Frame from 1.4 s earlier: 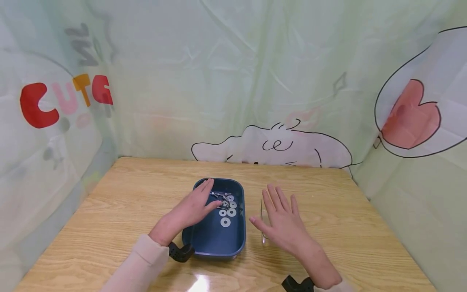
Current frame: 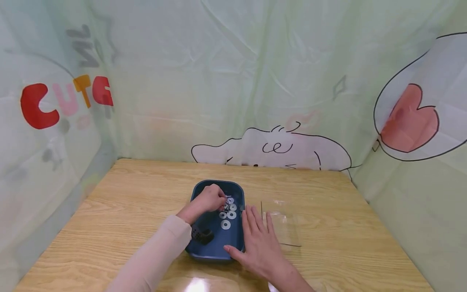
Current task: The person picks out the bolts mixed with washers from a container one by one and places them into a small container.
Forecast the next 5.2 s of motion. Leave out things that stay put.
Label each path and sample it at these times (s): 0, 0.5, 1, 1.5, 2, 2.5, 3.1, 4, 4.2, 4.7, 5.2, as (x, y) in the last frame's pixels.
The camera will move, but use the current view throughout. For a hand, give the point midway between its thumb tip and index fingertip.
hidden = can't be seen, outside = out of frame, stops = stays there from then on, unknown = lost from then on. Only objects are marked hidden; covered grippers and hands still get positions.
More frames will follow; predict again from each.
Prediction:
silver metal bolt: hidden hidden hidden hidden (237, 210) (238, 211) (239, 203) (262, 205) (268, 208) (279, 216) (285, 226)
left hand: (237, 200) (240, 204) (244, 205) (248, 207) (249, 207) (250, 206) (251, 199) (275, 201) (281, 203) (291, 212) (294, 216)

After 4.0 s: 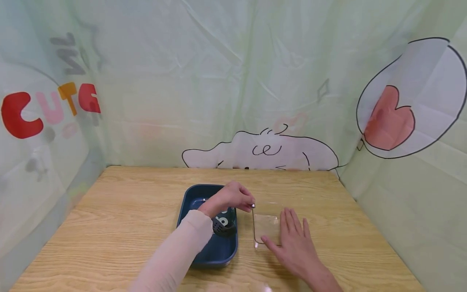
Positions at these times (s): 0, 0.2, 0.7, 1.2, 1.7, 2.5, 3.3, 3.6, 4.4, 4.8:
silver metal bolt: (252, 206) (259, 209) (269, 217) (275, 226) (277, 223) stops
left hand: (265, 201) (271, 204) (281, 212) (284, 216) (280, 209) (254, 196) (233, 196) (228, 197) (224, 207) (232, 210)

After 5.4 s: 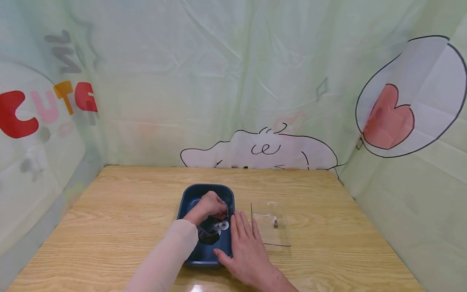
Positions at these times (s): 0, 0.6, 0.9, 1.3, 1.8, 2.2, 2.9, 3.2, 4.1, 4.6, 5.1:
silver metal bolt: hidden hidden (229, 216) (229, 214) (232, 206) (238, 206) (258, 213) (263, 216) (274, 228) stops
left hand: (239, 209) (239, 209) (239, 210) (241, 209) (244, 202) (251, 201) (270, 208) (276, 210) (283, 215) (274, 208) (257, 200)

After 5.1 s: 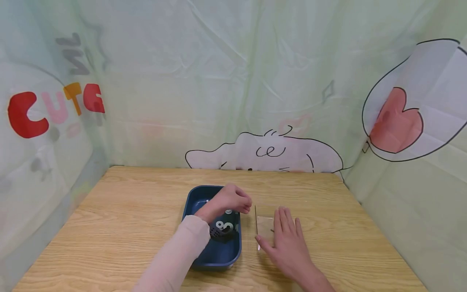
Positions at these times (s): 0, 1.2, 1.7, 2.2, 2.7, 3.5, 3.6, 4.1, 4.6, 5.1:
silver metal bolt: hidden hidden hidden hidden hidden hidden hidden (232, 216) (233, 213) (236, 207)
left hand: (262, 203) (231, 202) (225, 203) (230, 209) (231, 209) (242, 215) (243, 215) (244, 212) (246, 208) (248, 204)
right hand: (277, 222) (239, 231) (239, 232) unknown

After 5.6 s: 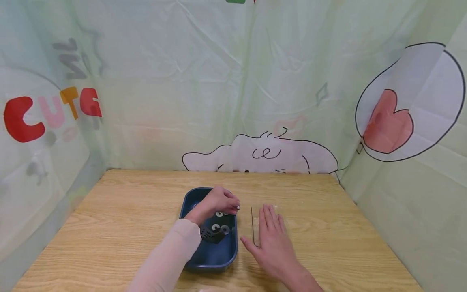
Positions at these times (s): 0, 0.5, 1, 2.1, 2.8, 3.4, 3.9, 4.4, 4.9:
silver metal bolt: (238, 208) (249, 209) (261, 213) hidden (266, 244) stops
left hand: (250, 203) (261, 205) (273, 208) (281, 216) (270, 207) (251, 199) (236, 198) (227, 203) (225, 204)
right hand: (262, 222) (279, 224) (282, 227) unknown

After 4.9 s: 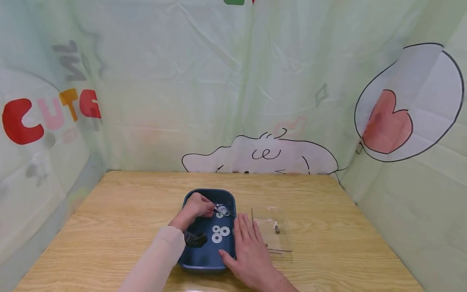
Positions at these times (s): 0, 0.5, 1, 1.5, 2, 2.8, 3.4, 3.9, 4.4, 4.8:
silver metal bolt: hidden hidden hidden hidden hidden (230, 213) (230, 208) (234, 206) (245, 208) (253, 212)
left hand: (225, 205) (232, 206) (238, 209) (239, 210) (240, 212) (242, 208) (242, 201) (247, 201) (258, 202) (267, 206)

